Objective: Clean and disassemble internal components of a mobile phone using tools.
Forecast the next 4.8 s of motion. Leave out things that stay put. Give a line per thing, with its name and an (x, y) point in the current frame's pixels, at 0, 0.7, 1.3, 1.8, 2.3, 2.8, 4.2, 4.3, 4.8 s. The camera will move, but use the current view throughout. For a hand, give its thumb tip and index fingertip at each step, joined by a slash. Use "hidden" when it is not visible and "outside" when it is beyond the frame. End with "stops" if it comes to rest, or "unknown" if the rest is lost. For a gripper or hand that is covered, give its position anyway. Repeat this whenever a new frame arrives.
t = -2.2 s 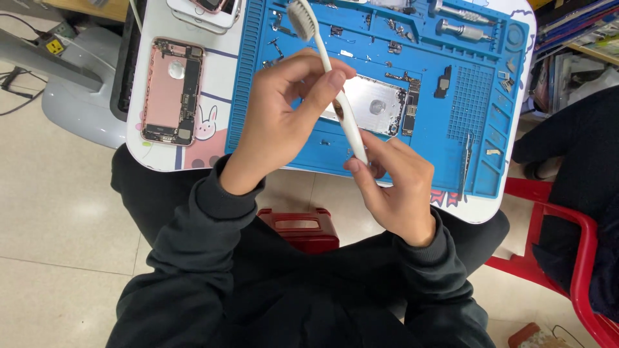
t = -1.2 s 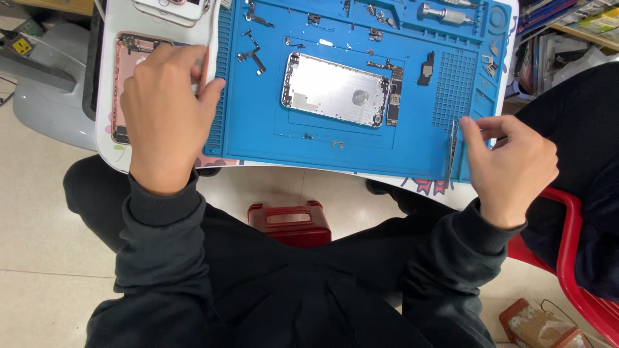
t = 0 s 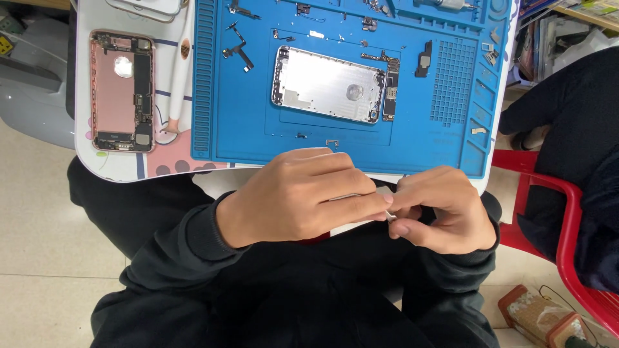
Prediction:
curved metal tweezers: (394, 211) (405, 135) (360, 125) (398, 180) (424, 163) (411, 155) (440, 156) (441, 158) (426, 166)
silver phone back housing: (327, 85) (327, 85) (328, 83) (320, 109) (285, 177) (278, 190) (355, 215) (358, 212) (364, 203)
left hand: (375, 199)/(384, 200) (292, 69)/(294, 72) (284, 52)/(276, 67) (349, 209)/(307, 23) (347, 232)/(314, 120) (346, 241)/(299, 121) (356, 236)/(391, 114) (361, 230)/(398, 118) (374, 230)/(401, 119)
right hand: (391, 227)/(386, 217) (386, 134)/(390, 128) (362, 124)/(359, 115) (372, 161)/(378, 158) (387, 161)/(380, 157) (377, 161)/(367, 164) (422, 156)/(427, 146) (411, 154)/(412, 144) (393, 155)/(390, 137)

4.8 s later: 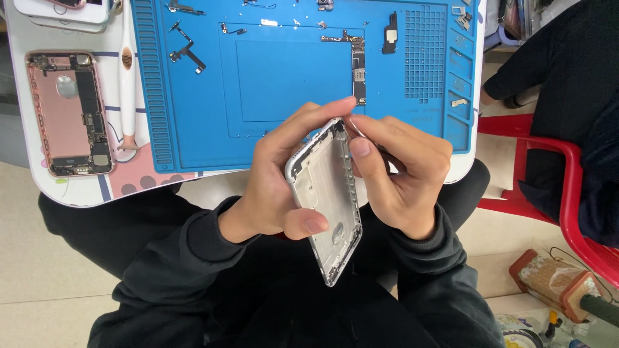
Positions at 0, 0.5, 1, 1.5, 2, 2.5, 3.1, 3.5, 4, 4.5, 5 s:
curved metal tweezers: (381, 152) (383, 151) (380, 152) (373, 150) (371, 148) (373, 145) (370, 143) (395, 119) (435, 143) (387, 138) (403, 99)
silver phone back housing: (327, 198) (333, 189) (329, 190) (328, 186) (328, 181) (331, 178) (330, 178) (299, 189) (298, 197) (289, 209) (278, 62)
left hand: (331, 228)/(353, 103) (341, 226)/(353, 108) (335, 227)/(352, 107) (333, 221)/(346, 106) (337, 219)/(343, 104) (343, 219)/(343, 102) (341, 219)/(344, 102) (272, 193)/(317, 76) (279, 191)/(303, 98) (309, 176)/(307, 116) (17, 125)/(211, 25)
right hand: (354, 142)/(348, 124) (356, 140)/(348, 122) (353, 141)/(347, 123) (350, 137)/(345, 122) (348, 135)/(345, 120) (347, 134)/(344, 119) (348, 134)/(344, 117) (395, 129)/(420, 109) (387, 135)/(413, 98) (326, 139)/(356, 120) (358, 67)/(388, 49)

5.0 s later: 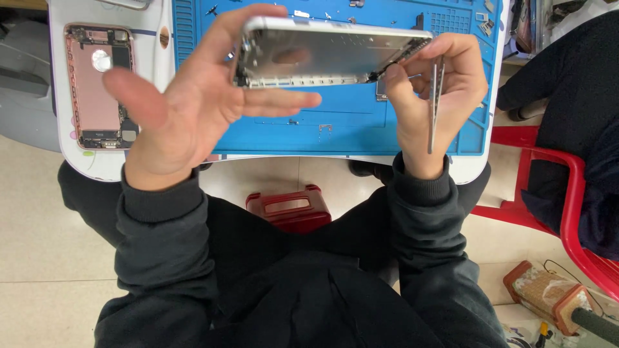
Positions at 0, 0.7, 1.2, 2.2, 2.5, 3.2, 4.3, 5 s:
curved metal tweezers: (435, 102) (395, 115) (362, 125) (354, 126) (358, 125) (353, 127) (350, 131) (347, 130)
silver phone back housing: (327, 55) (275, 63) (284, 83) (279, 79) (282, 79) (283, 79) (275, 77) (274, 76)
left hand: (103, 92)/(272, 14) (266, 66)/(250, 61) (273, 84)/(242, 66) (265, 81)/(235, 54) (268, 84)/(236, 58) (273, 84)/(240, 60) (270, 80)/(233, 51) (268, 80)/(232, 50)
right hand: (393, 68)/(427, 52) (410, 91)/(364, 93) (345, 118)/(343, 99) (338, 116)/(332, 102) (341, 110)/(338, 99) (339, 112)/(333, 102) (336, 117)/(330, 104) (333, 117)/(326, 104)

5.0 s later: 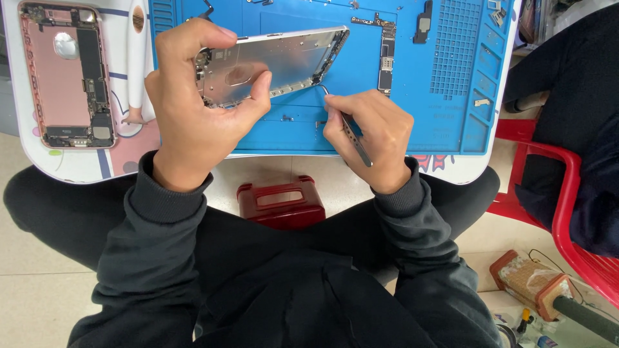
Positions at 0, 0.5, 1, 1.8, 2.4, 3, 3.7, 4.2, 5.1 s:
left hand: (264, 69)/(223, 34) (264, 67)/(223, 34) (263, 70)/(222, 34) (264, 68)/(223, 34) (263, 69)/(224, 36) (263, 68)/(221, 36) (261, 66)/(220, 33) (259, 66)/(220, 33) (262, 70)/(195, 24)

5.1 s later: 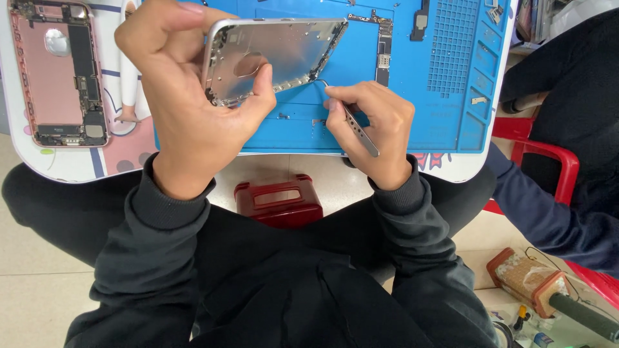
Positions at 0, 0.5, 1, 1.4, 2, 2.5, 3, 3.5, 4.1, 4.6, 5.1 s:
silver phone back housing: (272, 58) (290, 46) (287, 46) (285, 44) (286, 44) (284, 44) (271, 41) (262, 44) (280, 83) (280, 92) (272, 76)
left hand: (261, 67)/(192, 18) (288, 59)/(268, 27) (284, 57)/(260, 28) (281, 56)/(257, 26) (281, 56)/(260, 24) (281, 56)/(258, 24) (266, 38)/outside (260, 44)/(223, 11) (270, 91)/(233, 102) (270, 98)/(237, 103) (266, 85)/(231, 70)

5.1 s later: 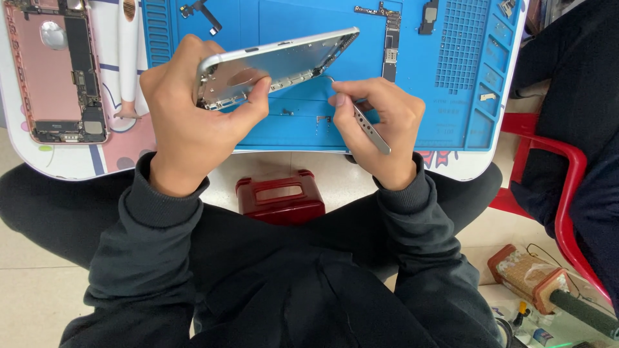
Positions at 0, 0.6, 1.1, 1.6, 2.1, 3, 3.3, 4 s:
silver phone back housing: (276, 68) (267, 55) stops
left hand: (269, 77)/(233, 61) (266, 68)/(227, 48) stops

